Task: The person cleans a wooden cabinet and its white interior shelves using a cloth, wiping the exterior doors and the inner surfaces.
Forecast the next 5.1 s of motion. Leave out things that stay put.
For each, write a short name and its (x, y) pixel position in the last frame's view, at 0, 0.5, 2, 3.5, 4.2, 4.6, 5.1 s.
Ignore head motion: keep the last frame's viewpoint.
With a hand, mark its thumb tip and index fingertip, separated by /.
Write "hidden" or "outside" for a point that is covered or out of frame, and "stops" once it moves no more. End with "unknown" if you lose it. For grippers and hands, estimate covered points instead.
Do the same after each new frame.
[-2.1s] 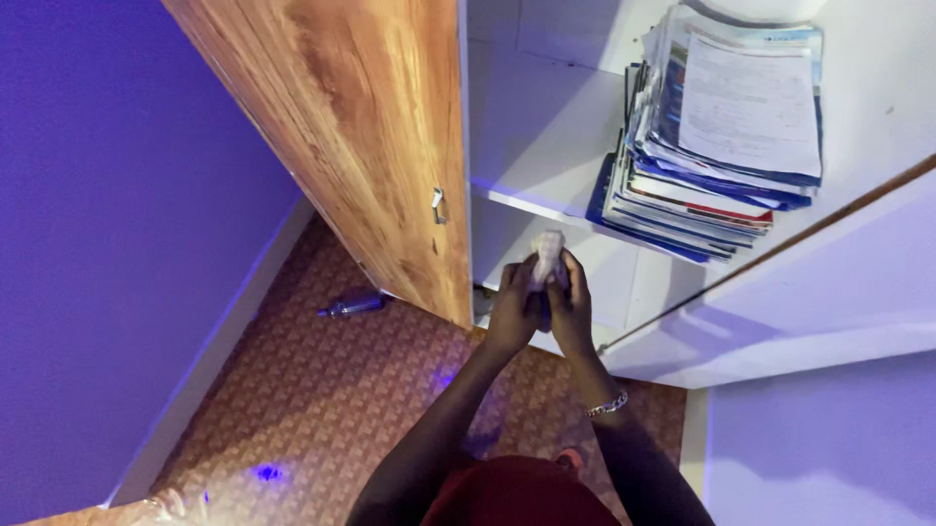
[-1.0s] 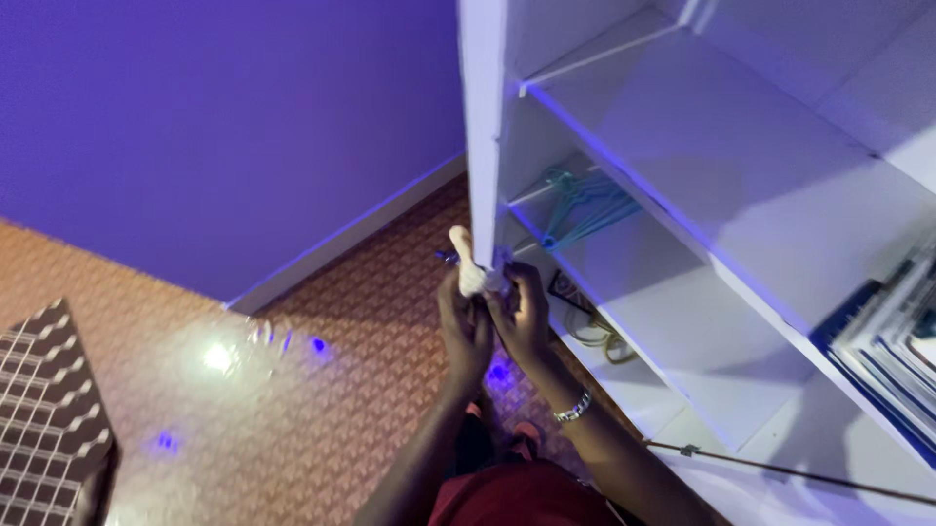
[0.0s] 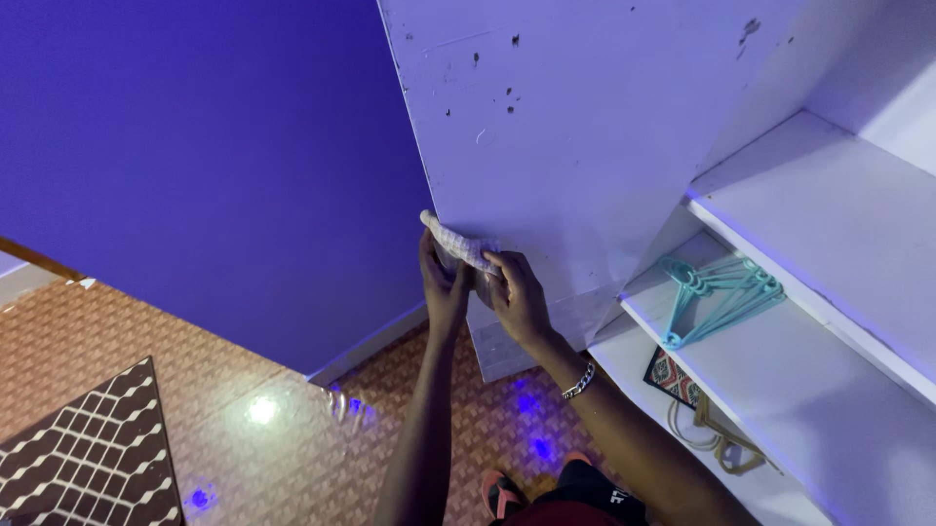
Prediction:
off-white cleaning cloth: (465, 247) (483, 262) (829, 178) outside outside (843, 88) (620, 65)
wood-grain cabinet door: (563, 153) (615, 141) (635, 95) stops
left hand: (464, 261)/(432, 232) (470, 268)/(480, 255) (768, 192)/(809, 142) outside outside (773, 120)/(814, 47) (617, 87)/(592, 29)
right hand: (489, 274)/(490, 252) (482, 283)/(490, 259) (784, 213)/(880, 198) outside outside (803, 132)/(909, 101) (617, 101)/(649, 51)

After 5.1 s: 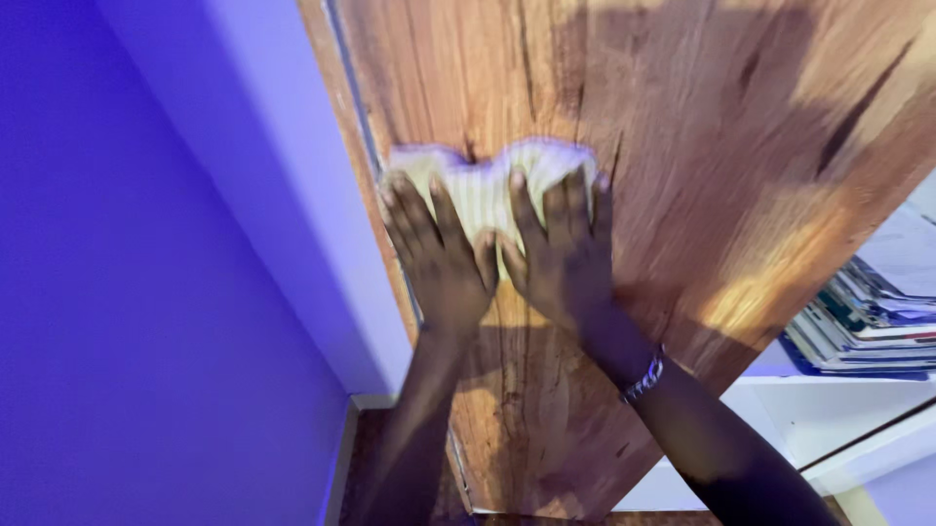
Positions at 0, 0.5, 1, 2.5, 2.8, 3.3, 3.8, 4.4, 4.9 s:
off-white cleaning cloth: (487, 197) (483, 184) (777, 59) (623, 274) (736, 318) (620, 257) (459, 271) (458, 375) (562, 392)
left hand: (494, 222)/(433, 173) (480, 212)/(459, 170) (765, 122)/(789, 38) (630, 315)/(619, 270) (739, 360)/(755, 319) (624, 298)/(620, 255) (464, 306)/(435, 263) (455, 401)/(425, 369) (568, 417)/(551, 381)
right hand: (499, 236)/(520, 168) (494, 224)/(503, 160) (764, 137)/(862, 73) (629, 320)/(656, 272) (731, 351)/(786, 326) (631, 304)/(680, 263) (463, 318)/(493, 275) (466, 404)/(468, 372) (571, 415)/(589, 381)

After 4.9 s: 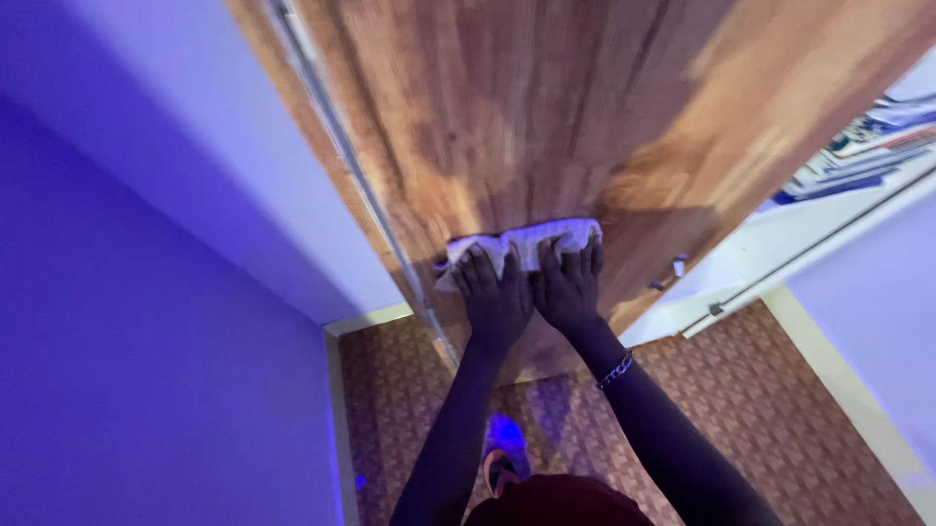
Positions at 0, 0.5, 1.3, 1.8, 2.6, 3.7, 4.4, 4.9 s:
off-white cleaning cloth: (521, 248) (730, 167) (570, 242) (525, 266) (661, 282) (576, 269) (426, 258) (419, 320)
left hand: (528, 270)/(509, 240) (737, 209)/(744, 166) (570, 274)/(566, 240) (518, 293)/(497, 267) (644, 322)/(648, 291) (575, 298)/(573, 264) (435, 283)/(397, 246) (432, 339)/(397, 314)
right hand: (531, 269)/(545, 234) (724, 203)/(774, 164) (571, 267)/(600, 233) (519, 294)/(532, 258) (663, 309)/(703, 271) (576, 290)/(609, 263) (445, 265)/(447, 233) (436, 336)/(412, 318)

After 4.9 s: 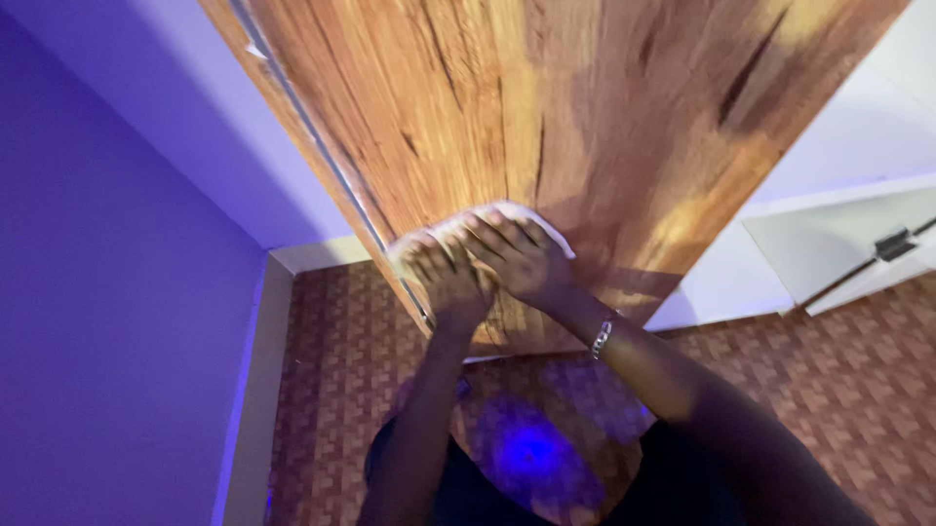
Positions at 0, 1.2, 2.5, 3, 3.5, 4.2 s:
off-white cleaning cloth: (475, 240) (475, 280) (598, 288) (591, 241) (487, 245) (464, 226)
left hand: (487, 267)/(450, 232) (485, 307)/(450, 281) (584, 318)/(593, 289) (578, 277)/(583, 244) (490, 274)/(467, 236) (478, 254)/(437, 222)
right hand: (493, 259)/(468, 233) (486, 307)/(468, 282) (594, 304)/(618, 278) (586, 264)/(608, 232) (486, 266)/(481, 234) (480, 259)/(458, 223)

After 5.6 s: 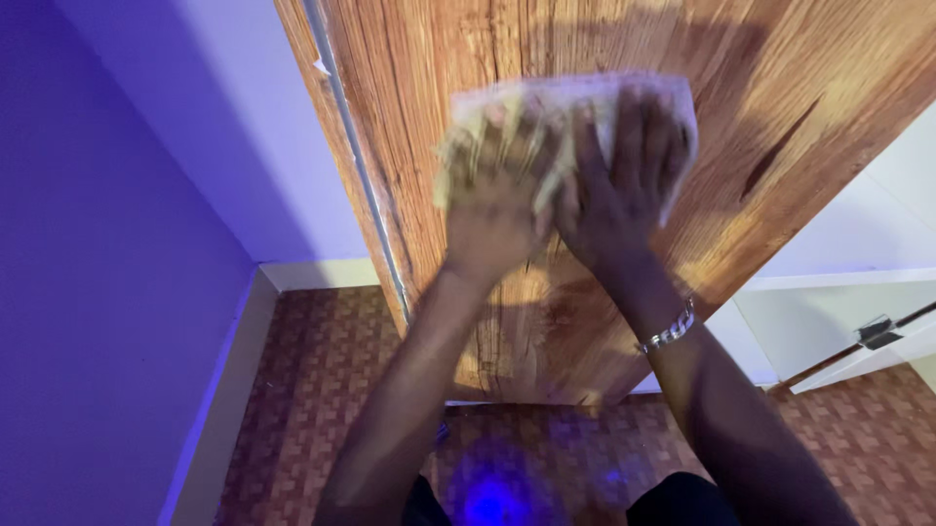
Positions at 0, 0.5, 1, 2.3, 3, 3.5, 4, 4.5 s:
off-white cleaning cloth: (565, 134) (465, 189) (667, 172) (744, 143) outside outside hidden outside
left hand: (547, 190)/(551, 131) (473, 232)/(433, 177) (643, 231)/(651, 171) (736, 184)/(768, 126) outside outside unknown
right hand: (569, 168)/(586, 107) (471, 225)/(453, 174) (662, 210)/(688, 155) (736, 171)/(774, 119) outside outside unknown

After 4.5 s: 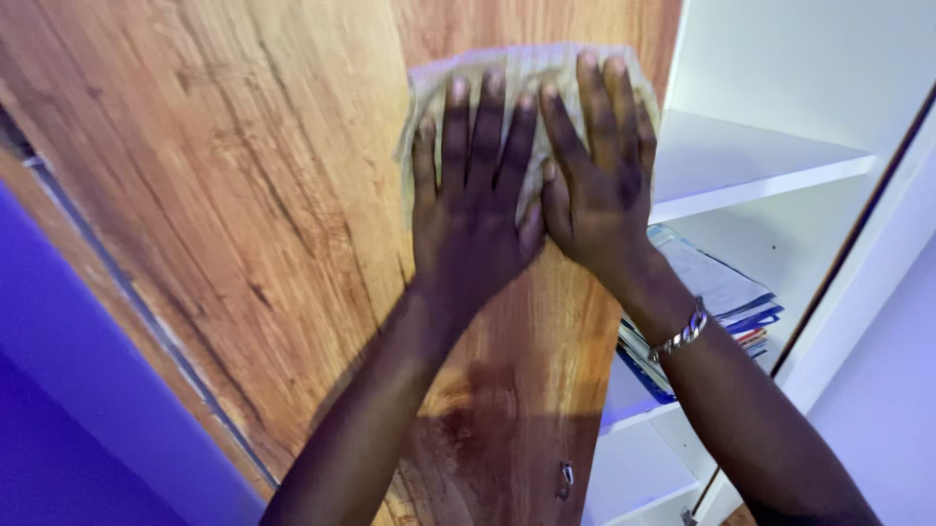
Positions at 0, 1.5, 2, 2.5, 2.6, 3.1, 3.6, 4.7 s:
off-white cleaning cloth: (531, 129) (264, 370) outside (415, 499) outside (587, 452) (621, 493) outside
wood-grain cabinet door: (380, 270) (380, 270) (380, 270) (380, 270) (380, 270) (380, 270) (622, 491) outside
left hand: (543, 175)/(528, 90) (273, 405)/(225, 354) outside outside/(398, 503) outside (575, 494)/(582, 449) outside/(656, 489) outside
right hand: (554, 153)/(547, 87) (279, 400)/(263, 337) outside outside/(422, 489) outside/(455, 515) (595, 477)/(606, 434) (655, 497)/(659, 467) outside

